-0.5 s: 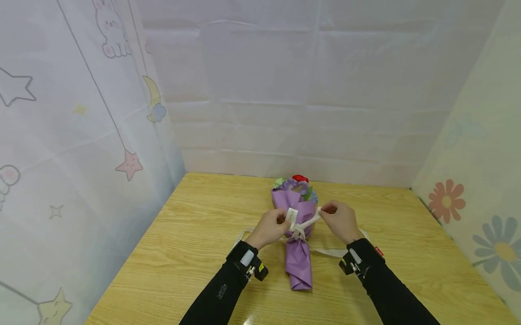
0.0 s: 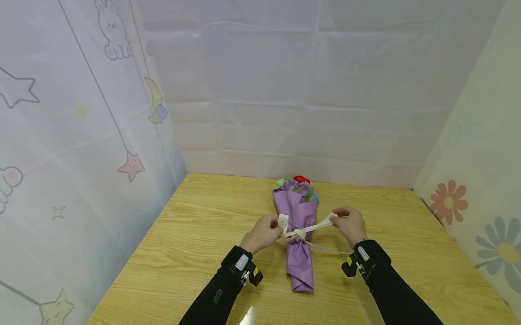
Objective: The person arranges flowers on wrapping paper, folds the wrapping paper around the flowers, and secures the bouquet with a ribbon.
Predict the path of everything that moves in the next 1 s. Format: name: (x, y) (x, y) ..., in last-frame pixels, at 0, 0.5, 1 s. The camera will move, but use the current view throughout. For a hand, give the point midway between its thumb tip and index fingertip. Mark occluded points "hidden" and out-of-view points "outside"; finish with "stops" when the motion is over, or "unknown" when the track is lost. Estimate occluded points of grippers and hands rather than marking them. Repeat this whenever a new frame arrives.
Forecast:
left hand: (287, 231) (297, 235) (324, 269)
right hand: (339, 216) (338, 209) (330, 201)

